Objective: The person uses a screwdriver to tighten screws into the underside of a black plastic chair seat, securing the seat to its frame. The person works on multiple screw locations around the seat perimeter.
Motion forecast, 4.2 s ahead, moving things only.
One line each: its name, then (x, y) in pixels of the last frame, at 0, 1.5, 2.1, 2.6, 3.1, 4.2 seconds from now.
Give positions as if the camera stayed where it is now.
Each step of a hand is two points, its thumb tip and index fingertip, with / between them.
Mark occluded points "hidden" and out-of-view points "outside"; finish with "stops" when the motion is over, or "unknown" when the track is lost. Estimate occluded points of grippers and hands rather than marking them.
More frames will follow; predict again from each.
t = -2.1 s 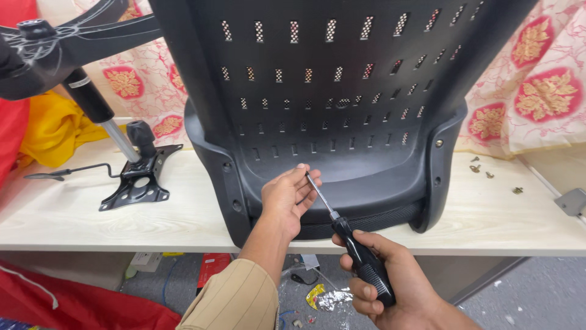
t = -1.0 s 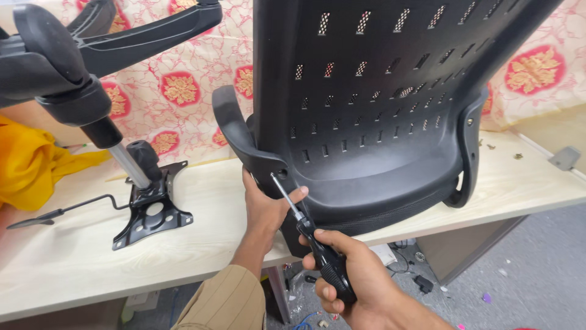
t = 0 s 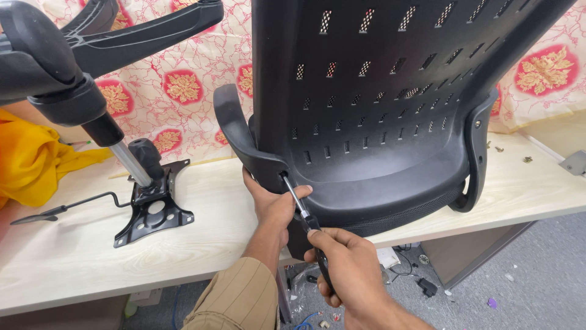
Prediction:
black-handled screwdriver: (314, 236) (318, 222) (319, 223) (317, 218) (314, 214) (320, 208)
left hand: (310, 192)/(248, 165) (308, 174)/(252, 157) (309, 176)/(263, 161) (310, 169)/(265, 150) (307, 167)/(276, 160) (308, 167)/(273, 160)
right hand: (314, 232)/(310, 241) (320, 213)/(316, 205) (330, 208)/(311, 216) (321, 212)/(317, 222) (316, 208)/(316, 219) (328, 197)/(312, 207)

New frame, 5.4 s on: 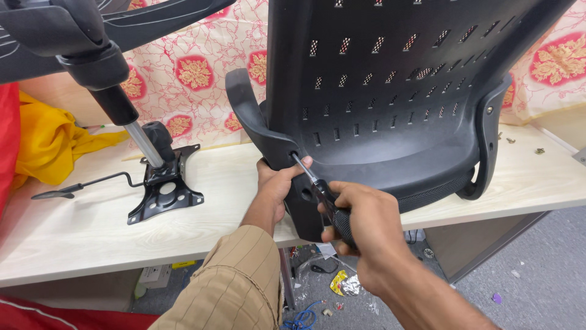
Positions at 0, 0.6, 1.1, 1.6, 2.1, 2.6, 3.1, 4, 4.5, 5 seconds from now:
right hand: (338, 191)/(326, 180) (328, 191)/(323, 204) (320, 208)/(333, 188) (342, 176)/(320, 191) (329, 200)/(320, 197) (328, 186)/(323, 172) (331, 190)/(326, 200) (342, 194)/(336, 185) (341, 193)/(335, 202) (323, 199)/(324, 177)

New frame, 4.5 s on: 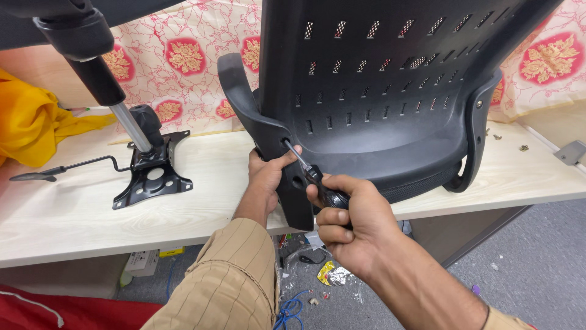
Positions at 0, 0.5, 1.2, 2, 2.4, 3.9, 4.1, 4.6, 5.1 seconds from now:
black-handled screwdriver: (321, 185) (316, 186) (311, 190) (310, 194) (314, 192) (311, 191) (313, 188) stops
right hand: (334, 184)/(327, 194) (315, 190)/(317, 168) (301, 196)/(306, 175) (310, 189)/(307, 199) (309, 204)/(318, 173) (310, 204)/(315, 171) (321, 193)/(322, 172) (335, 182)/(307, 193) (309, 186)/(303, 182)

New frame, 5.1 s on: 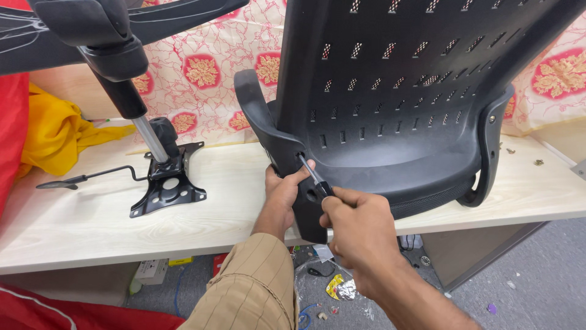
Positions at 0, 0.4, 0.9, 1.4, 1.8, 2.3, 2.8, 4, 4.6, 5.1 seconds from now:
right hand: (324, 197)/(318, 193) (327, 205)/(336, 195) (349, 190)/(328, 191) (322, 204)/(329, 182) (335, 207)/(331, 184) (336, 191)/(322, 204) (324, 203)/(320, 208) (333, 200)/(331, 209) (333, 208)/(331, 185) (342, 188)/(323, 195)

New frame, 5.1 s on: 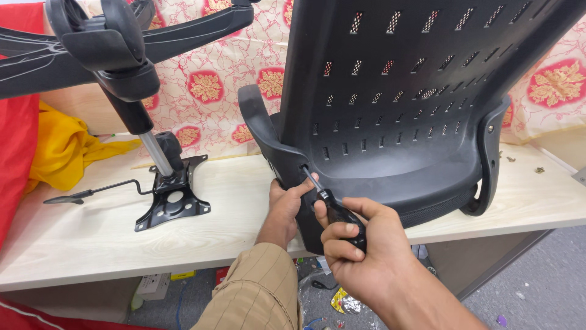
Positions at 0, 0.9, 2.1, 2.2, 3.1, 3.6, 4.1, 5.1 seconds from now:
right hand: (345, 198)/(327, 206) (340, 201)/(332, 190) (331, 203)/(329, 188) (344, 200)/(323, 203) (332, 220)/(341, 197) (333, 206)/(325, 185) (345, 198)/(336, 209) (357, 195)/(326, 206)

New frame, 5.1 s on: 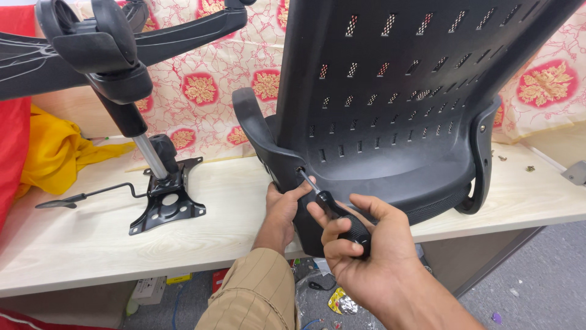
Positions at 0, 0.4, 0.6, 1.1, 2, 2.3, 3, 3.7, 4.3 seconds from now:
right hand: (354, 196)/(322, 207) (329, 210)/(330, 192) (324, 229)/(324, 199) (356, 201)/(323, 211) (323, 216)/(322, 199) (364, 211)/(331, 214) (341, 197)/(339, 197) (323, 222)/(325, 190) (342, 191)/(332, 194)

